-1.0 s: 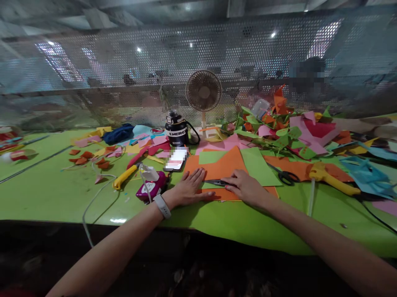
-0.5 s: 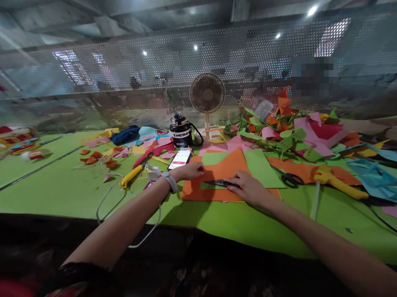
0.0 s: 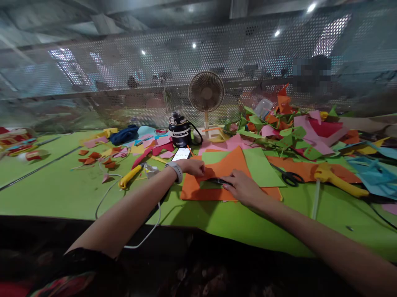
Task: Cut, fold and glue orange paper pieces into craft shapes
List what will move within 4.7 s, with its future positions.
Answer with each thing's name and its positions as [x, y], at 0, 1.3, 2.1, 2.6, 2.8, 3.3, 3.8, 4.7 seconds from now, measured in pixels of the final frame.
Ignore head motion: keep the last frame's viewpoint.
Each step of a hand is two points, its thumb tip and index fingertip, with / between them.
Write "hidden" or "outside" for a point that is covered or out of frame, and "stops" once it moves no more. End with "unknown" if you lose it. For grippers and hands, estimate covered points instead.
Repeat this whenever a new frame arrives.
red and black utility knife: [220, 181] [208, 191] [223, 190] stops
orange paper piece: [226, 167] [228, 167] [227, 168] [226, 162] [225, 156] [226, 134] [220, 125] [220, 134]
orange paper piece: hidden hidden hidden hidden hidden [227, 143] [229, 130] hidden
light green paper sheet: [258, 168] [258, 168] [258, 168] [258, 168] [258, 168] [258, 168] [241, 146] [244, 154]
left hand: [200, 178]/[203, 177] [209, 176]/[202, 175] [208, 177]/[210, 167] [224, 169]/[223, 158] [227, 161]/[223, 159] [221, 130]/[219, 128] [213, 120]/[212, 123] [234, 170]/[230, 163]
right hand: [225, 185]/[219, 179] [215, 194]/[207, 188] [235, 156]/[236, 154] [237, 151]/[238, 150] [241, 149]/[240, 147] [249, 157]/[246, 155] [253, 188]/[245, 174] [256, 182]/[250, 181]

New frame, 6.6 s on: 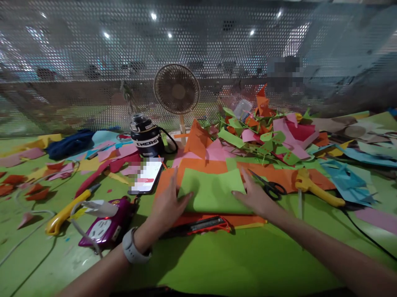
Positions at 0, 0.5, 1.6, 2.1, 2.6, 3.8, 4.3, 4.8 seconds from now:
light green paper sheet: [212, 191] [211, 193] [211, 193] [211, 193] [211, 193] [214, 194] [213, 200] [210, 187]
left hand: [189, 192]/[178, 168] [217, 246]/[218, 206] [208, 237]/[217, 208] [203, 236]/[215, 210] [204, 235]/[216, 210] [215, 249]/[218, 207] [194, 196]/[195, 189] [192, 142]/[191, 145]
right hand: [232, 192]/[239, 167] [234, 193]/[234, 174] [238, 193]/[232, 186] [240, 192]/[232, 187] [241, 194]/[233, 187] [218, 252]/[213, 206] [235, 263]/[228, 209] [222, 237]/[223, 199]

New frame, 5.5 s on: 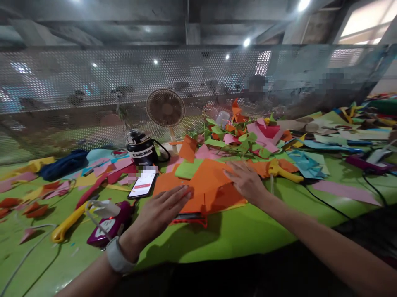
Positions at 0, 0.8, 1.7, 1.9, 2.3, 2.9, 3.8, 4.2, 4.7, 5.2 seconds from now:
orange paper piece: [208, 179] [207, 186] [206, 184] [206, 183] [206, 185] [206, 184] [208, 184] [209, 183] [208, 188] [206, 188]
left hand: [178, 204]/[195, 193] [199, 196]/[203, 198] [219, 220]/[211, 191] [225, 224]/[214, 191] [226, 227]/[211, 194] [223, 231]/[212, 196] [227, 230]/[212, 193] [224, 228]/[210, 193] [203, 225]/[190, 194] unknown
right hand: [233, 177]/[221, 171] [214, 197]/[214, 197] [217, 195]/[218, 198] [214, 194]/[218, 197] [221, 195]/[223, 197] [205, 214]/[207, 193] [208, 214]/[209, 194] [210, 215]/[211, 193] [232, 209]/[232, 188] [237, 207]/[239, 186]

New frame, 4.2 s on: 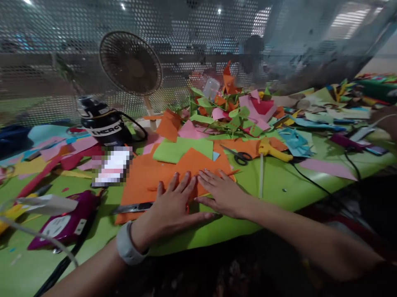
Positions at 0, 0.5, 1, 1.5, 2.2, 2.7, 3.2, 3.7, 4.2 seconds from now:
left hand: [210, 215]/[196, 177] [187, 213]/[173, 179] unknown
right hand: [195, 201]/[197, 177] [219, 193]/[220, 170] [226, 190]/[228, 168] [203, 180]/[201, 182] [201, 178]/[201, 180] [199, 176]/[203, 178] [206, 175]/[209, 177] [202, 182]/[203, 166] [196, 194]/[200, 173]

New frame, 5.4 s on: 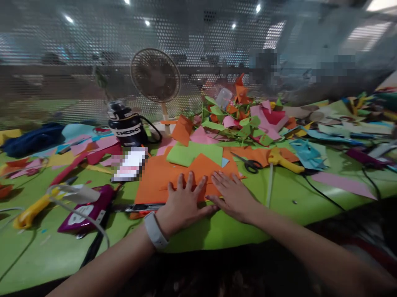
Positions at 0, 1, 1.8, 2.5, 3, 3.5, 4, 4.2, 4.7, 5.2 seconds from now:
orange paper piece: [203, 170] [201, 176] [201, 174] [202, 175] [200, 173] [202, 173] [197, 174] [195, 173] [188, 147] [187, 157]
left hand: [219, 207]/[206, 178] [197, 208]/[184, 182] [197, 215]/[178, 182] unknown
right hand: [207, 197]/[210, 178] [231, 192]/[237, 174] [208, 190]/[223, 183] [214, 181]/[229, 179] [205, 189]/[219, 184] [206, 189]/[220, 185] [207, 187]/[221, 184] [210, 187]/[216, 180] [193, 165]/[200, 167] [213, 164]/[193, 147]

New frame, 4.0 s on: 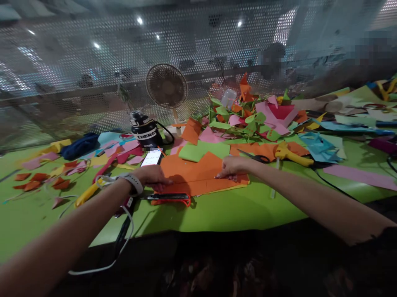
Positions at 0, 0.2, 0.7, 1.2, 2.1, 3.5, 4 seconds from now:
orange paper piece: [205, 169] [203, 168] [195, 145] [195, 154] [199, 155] [205, 167] [207, 167]
right hand: [214, 181]/[227, 178] [217, 180]/[222, 174] [200, 161]/[206, 163] [218, 159]/[199, 144] [199, 173]/[199, 172] [204, 154]/[205, 158] [204, 154]/[208, 157]

